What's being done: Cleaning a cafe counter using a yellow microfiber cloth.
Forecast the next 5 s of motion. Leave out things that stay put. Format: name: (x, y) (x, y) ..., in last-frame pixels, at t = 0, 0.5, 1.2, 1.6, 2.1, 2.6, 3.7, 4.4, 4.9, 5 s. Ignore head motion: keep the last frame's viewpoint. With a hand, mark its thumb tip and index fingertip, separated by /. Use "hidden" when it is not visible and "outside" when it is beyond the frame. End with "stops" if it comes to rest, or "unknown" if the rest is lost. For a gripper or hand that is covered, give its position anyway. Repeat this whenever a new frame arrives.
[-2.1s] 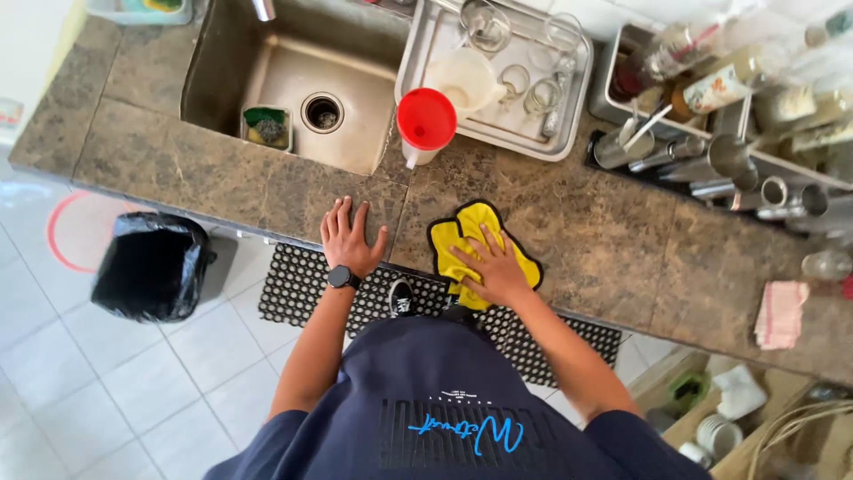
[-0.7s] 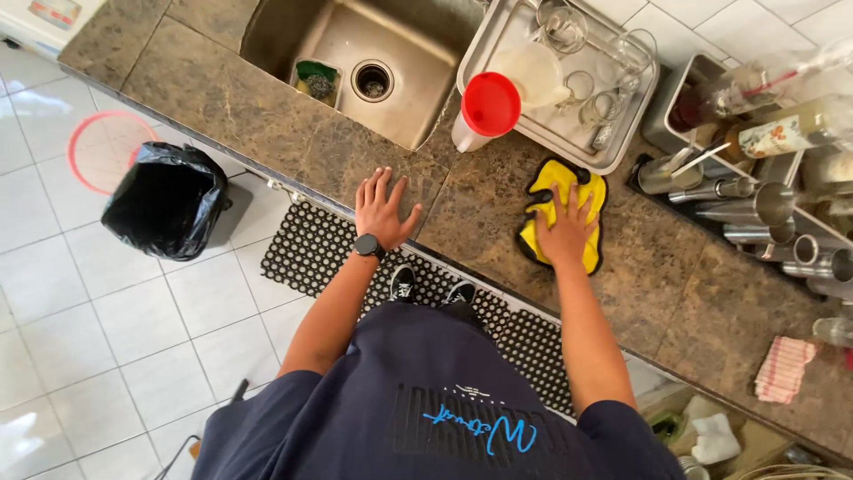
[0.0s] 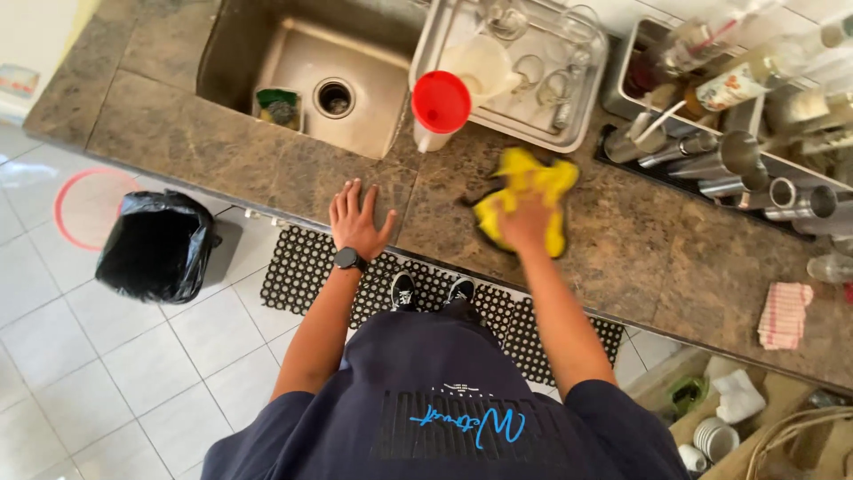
yellow microfiber cloth: (525, 203) (557, 210) (564, 233) (494, 229) (549, 205) (545, 219) (523, 231) (586, 258) (603, 263) (629, 258)
left hand: (395, 212)/(376, 187) (399, 213)/(380, 188) (399, 213)/(380, 189) (398, 211)/(379, 188) (400, 207)/(379, 188) (402, 216)/(385, 192) (399, 216)/(380, 186) (422, 210)/(398, 185) (424, 210)/(404, 187) (425, 208)/(405, 187)
right hand: (491, 198)/(519, 187) (533, 202)/(552, 182) (544, 225)/(560, 202) (461, 231)/(481, 217) (523, 184)/(542, 182) (521, 212)/(534, 192) (496, 250)/(495, 221) (563, 277)/(564, 247) (575, 278)/(585, 244) (601, 263)/(615, 233)

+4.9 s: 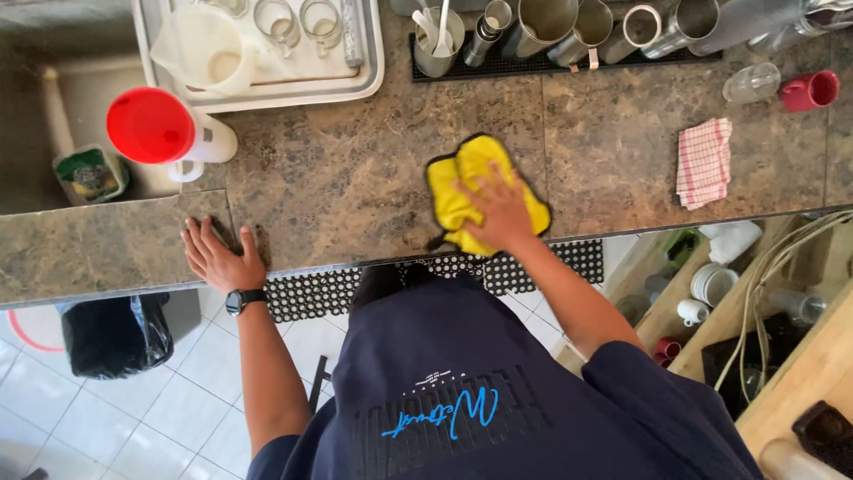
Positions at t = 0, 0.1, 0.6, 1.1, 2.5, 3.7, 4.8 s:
yellow microfiber cloth: (484, 195) (513, 176) (490, 189) (490, 203) (493, 160) (504, 157) (501, 175)
right hand: (460, 222)/(455, 182) (484, 194)/(487, 153) (459, 218)/(467, 188) (463, 236)/(471, 207) (459, 167)/(475, 130) (463, 167)/(497, 112) (462, 203)/(494, 135)

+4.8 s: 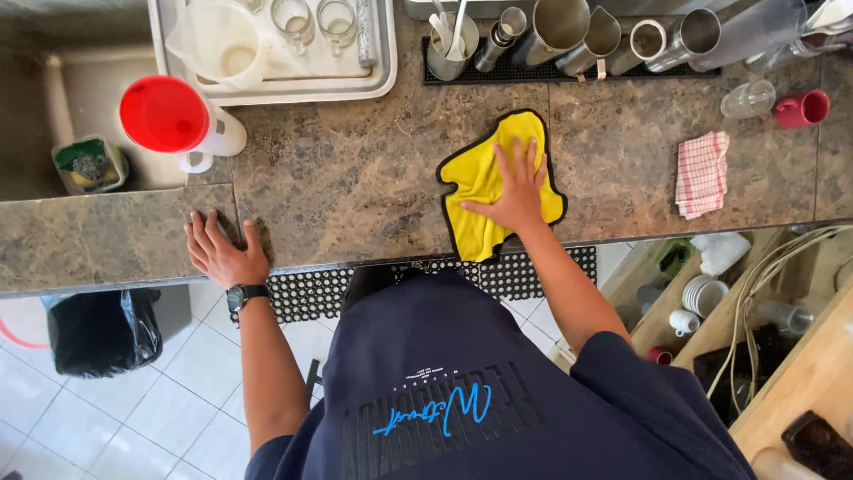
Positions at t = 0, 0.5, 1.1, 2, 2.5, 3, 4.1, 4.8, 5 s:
yellow microfiber cloth: (500, 183) (500, 157) (489, 167) (369, 210) (315, 221) (313, 228) (345, 222) (414, 181) (375, 178)
left hand: (251, 221)/(216, 212) (246, 219)/(212, 211) (252, 218)/(215, 208) (244, 227)/(201, 213) stops
right hand: (461, 208)/(494, 143) (450, 168)/(483, 113) (449, 165)/(470, 129) (356, 232)/(331, 196) (305, 245)/(273, 225) (300, 254)/(271, 234) (326, 240)/(316, 222) (387, 178)/(381, 150) (346, 195)/(334, 154)

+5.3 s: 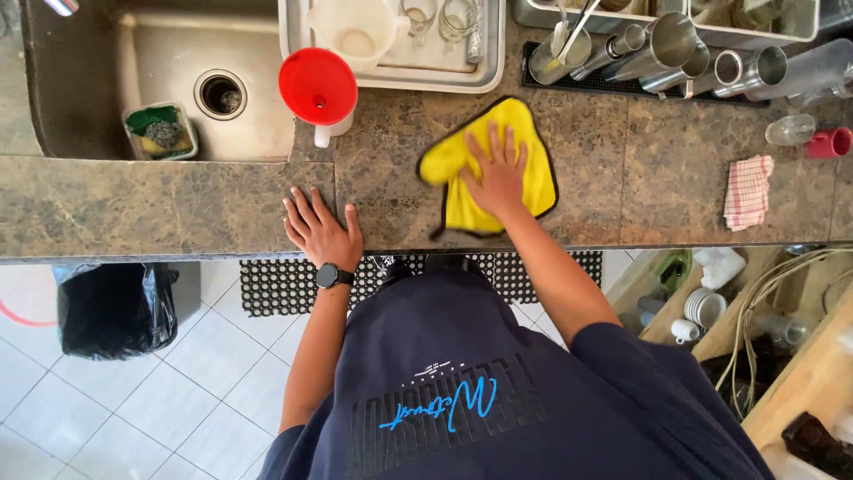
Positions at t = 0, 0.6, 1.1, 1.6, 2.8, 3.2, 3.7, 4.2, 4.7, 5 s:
yellow microfiber cloth: (490, 168) (516, 143) (502, 203) (439, 199) (441, 170) (451, 182) (449, 189) (490, 197) (517, 154) (526, 196)
right hand: (461, 168)/(465, 134) (488, 133)/(504, 102) (478, 221)/(476, 192) (406, 225)/(394, 199) (413, 185)/(397, 161) (428, 192)/(410, 159) (401, 214)/(393, 183) (440, 212)/(447, 177) (482, 160)/(485, 127) (481, 214)/(480, 180)

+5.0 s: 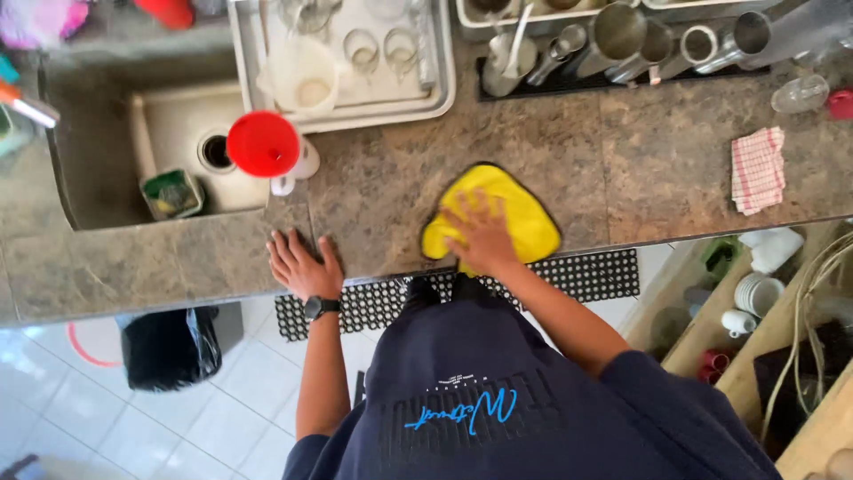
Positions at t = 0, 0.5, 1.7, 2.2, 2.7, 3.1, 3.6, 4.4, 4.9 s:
yellow microfiber cloth: (490, 219) (564, 196) (529, 208) (527, 186) (498, 188) (530, 178) (463, 185) (308, 177) (322, 199)
white jug with red funnel: (271, 148) (271, 148) (271, 148) (271, 148) (271, 148) (271, 148) (256, 156) (165, 292) (143, 304)
left hand: (325, 238)/(293, 230) (324, 244)/(297, 235) (317, 238)/(295, 231) (315, 239)/(293, 229) (311, 232)/(286, 224) (312, 237)/(284, 228) (281, 176)/(254, 180) (196, 324)/(191, 314) (187, 332)/(177, 324)
right hand: (447, 241)/(442, 208) (528, 216)/(544, 172) (517, 226)/(507, 195) (510, 203)/(501, 175) (483, 210)/(472, 181) (519, 182)/(516, 151) (453, 186)/(452, 164) (283, 177)/(287, 147) (318, 198)/(298, 195)

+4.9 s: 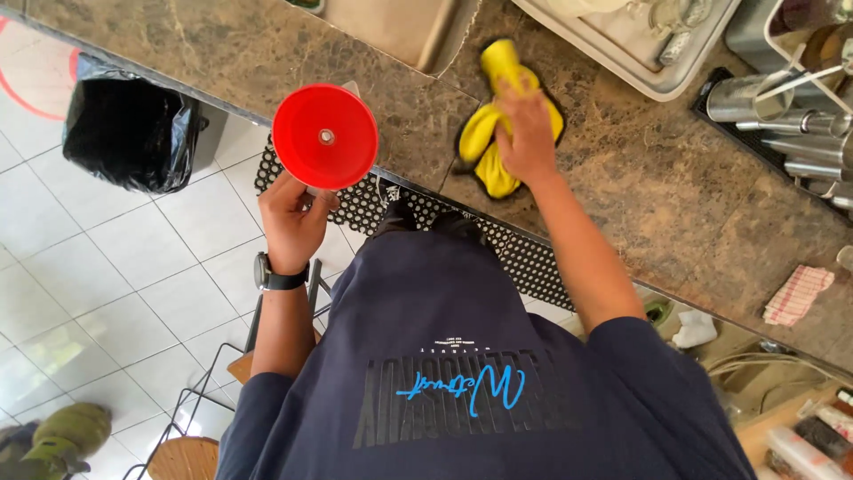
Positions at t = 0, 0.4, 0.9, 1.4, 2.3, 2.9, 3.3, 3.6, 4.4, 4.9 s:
yellow microfiber cloth: (509, 123) (448, 141) (485, 150) (547, 149) (537, 155) (533, 169) (529, 172) (529, 173) (514, 169) (532, 182)
white jug with red funnel: (325, 137) (309, 133) (293, 140) (468, 83) (536, 39) stops
left hand: (333, 191)/(330, 176) (320, 177)/(321, 177) (311, 180)/(311, 176) (440, 123)/(437, 98) (483, 206)/(489, 187) (492, 193)/(501, 169) (475, 180)/(465, 184) (472, 178)/(465, 162) (469, 214)/(489, 178) (498, 221)/(519, 188)
right hand: (500, 117)/(494, 103) (408, 173)/(397, 142) (461, 166)/(448, 141) (536, 160)/(568, 130) (556, 194)/(567, 179) (589, 196)/(601, 178) (589, 183)/(595, 186) (593, 186)/(609, 178) (538, 192)/(560, 163) (528, 210)/(563, 179)

